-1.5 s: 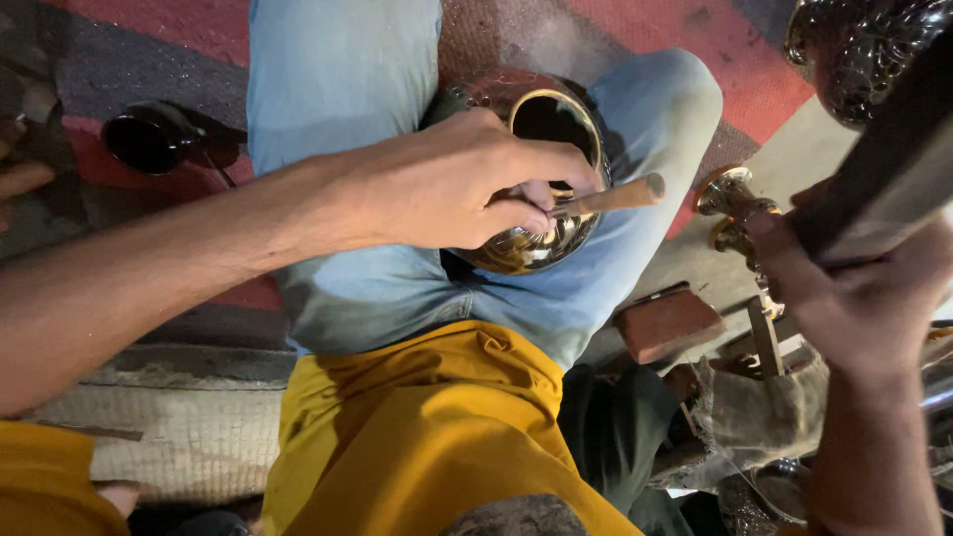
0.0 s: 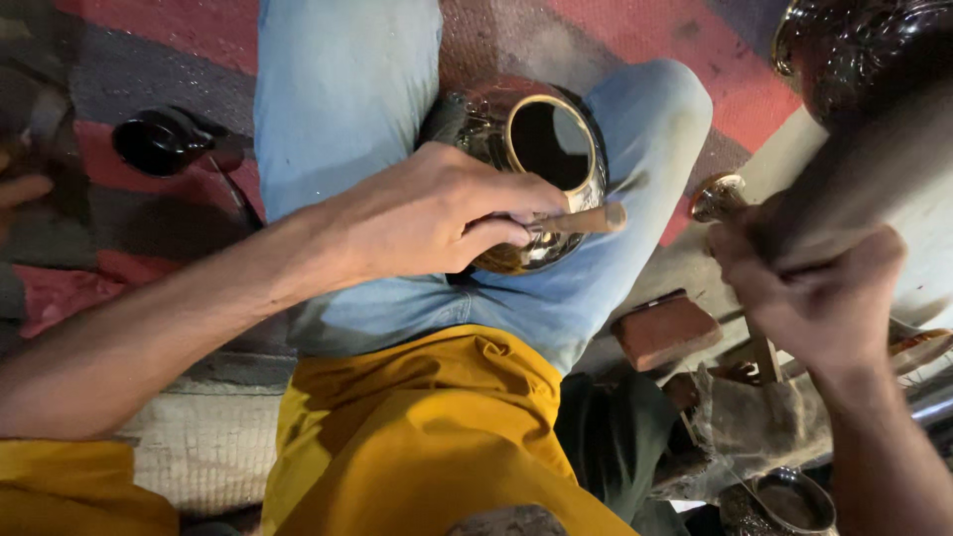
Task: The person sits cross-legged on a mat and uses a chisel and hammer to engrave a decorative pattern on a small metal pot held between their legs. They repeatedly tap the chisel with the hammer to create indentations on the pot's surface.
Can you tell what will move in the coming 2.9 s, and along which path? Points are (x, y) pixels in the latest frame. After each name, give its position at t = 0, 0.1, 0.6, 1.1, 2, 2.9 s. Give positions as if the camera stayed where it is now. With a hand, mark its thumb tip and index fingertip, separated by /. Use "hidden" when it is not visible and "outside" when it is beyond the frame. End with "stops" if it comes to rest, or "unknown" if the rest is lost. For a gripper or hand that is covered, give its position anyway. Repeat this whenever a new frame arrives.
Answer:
wooden-handled chisel: (576, 222) (565, 227) (566, 249) (549, 258) (454, 171) (497, 203)
long wooden hammer stick: (849, 176) (703, 223) (788, 256) (731, 273) (656, 267) (635, 273)
small black engraved pot with brass rim: (518, 176) (518, 176) (518, 176) (518, 176) (552, 195) (540, 206)
left hand: (526, 241)/(565, 205) (525, 243)/(566, 207) (512, 262)/(556, 231) (521, 234)/(557, 237) (473, 190)/(481, 181) (507, 248)/(533, 185)
right hand: (729, 238)/(736, 243) (746, 247)/(757, 221) (707, 245)/(729, 239) (705, 261)/(734, 235) (629, 295)/(667, 264) (683, 305)/(687, 299)

